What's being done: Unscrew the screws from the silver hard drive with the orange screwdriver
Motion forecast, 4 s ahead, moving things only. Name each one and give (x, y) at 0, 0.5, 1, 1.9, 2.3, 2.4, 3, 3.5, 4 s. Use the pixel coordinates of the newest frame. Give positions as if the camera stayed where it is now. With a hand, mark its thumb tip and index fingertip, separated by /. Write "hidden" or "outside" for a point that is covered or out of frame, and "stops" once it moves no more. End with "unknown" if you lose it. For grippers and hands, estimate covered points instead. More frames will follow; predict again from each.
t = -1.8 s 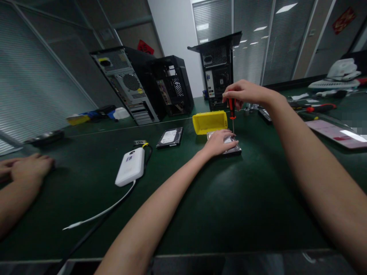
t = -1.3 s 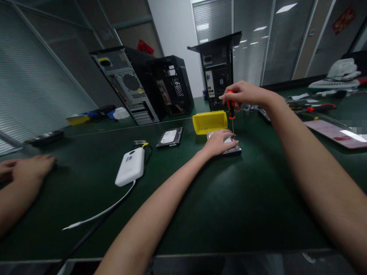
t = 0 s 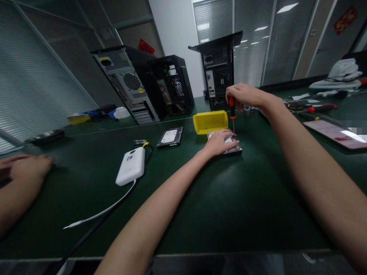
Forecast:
right hand: (224, 92)/(228, 104) (225, 94)/(228, 104) (223, 95)/(228, 104) (222, 94)/(227, 103) (221, 98)/(226, 103) (222, 97)/(225, 102) (221, 92)/(228, 103) (223, 96)/(227, 104) (220, 100)/(227, 104)

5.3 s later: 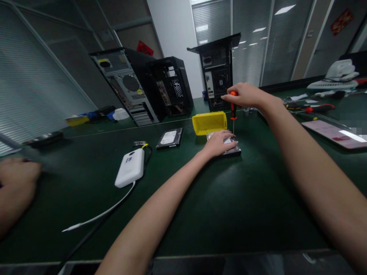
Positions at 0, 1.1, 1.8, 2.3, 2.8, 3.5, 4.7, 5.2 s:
left hand: (238, 142)/(236, 138) (237, 142)/(236, 138) (238, 142)/(236, 138) (238, 142)/(236, 138) (238, 142)/(236, 138) (225, 125)/(228, 120) (202, 148)/(203, 148) (207, 137)/(207, 136)
right hand: (222, 99)/(230, 103) (224, 95)/(227, 104) (219, 92)/(226, 104) (221, 94)/(226, 105) (221, 95)/(226, 104) (223, 95)/(228, 103) (225, 105)/(224, 99) (224, 105)/(223, 100)

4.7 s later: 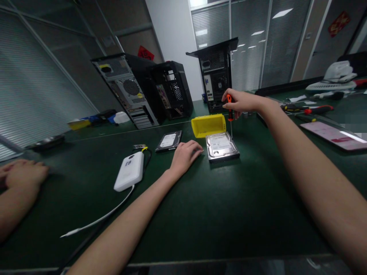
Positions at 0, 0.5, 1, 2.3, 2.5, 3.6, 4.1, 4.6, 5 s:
left hand: (202, 151)/(202, 151) (206, 140)/(207, 139) (206, 146)/(207, 145) (206, 147)/(207, 146) stops

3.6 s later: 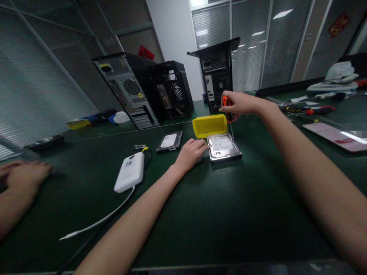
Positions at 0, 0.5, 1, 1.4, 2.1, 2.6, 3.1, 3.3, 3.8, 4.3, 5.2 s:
orange and black screwdriver: (229, 118) (229, 118) (229, 118) (229, 118) (229, 118) (227, 114) (209, 121) stops
right hand: (221, 113)/(221, 106) (221, 112)/(221, 104) (221, 112)/(221, 105) (221, 112)/(221, 105) (221, 112)/(221, 105) (220, 109)/(218, 95) (204, 116)/(203, 106) (204, 117)/(204, 107) (204, 117)/(202, 107) (203, 118)/(202, 107) (201, 117)/(202, 109)

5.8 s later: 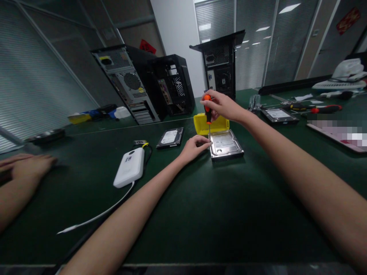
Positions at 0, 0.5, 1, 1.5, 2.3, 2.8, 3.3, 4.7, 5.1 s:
right hand: (202, 103)/(201, 102) (203, 107)/(200, 101) (203, 111)/(196, 99) (203, 110)/(196, 99) (203, 106)/(200, 102) (202, 107)/(203, 103) (204, 103)/(200, 101) (203, 102)/(199, 102) (200, 105)/(204, 106)

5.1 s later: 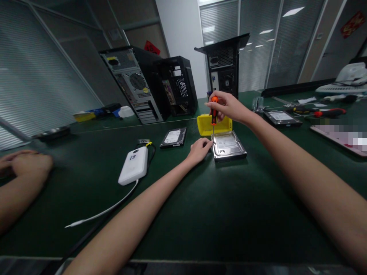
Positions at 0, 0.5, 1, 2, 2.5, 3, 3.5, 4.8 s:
right hand: (205, 105)/(209, 106) (208, 105)/(209, 105) (211, 98)/(206, 103) (207, 105)/(207, 103) (210, 102)/(206, 102) (207, 107)/(210, 107) (209, 102)/(207, 105) (206, 106)/(207, 106)

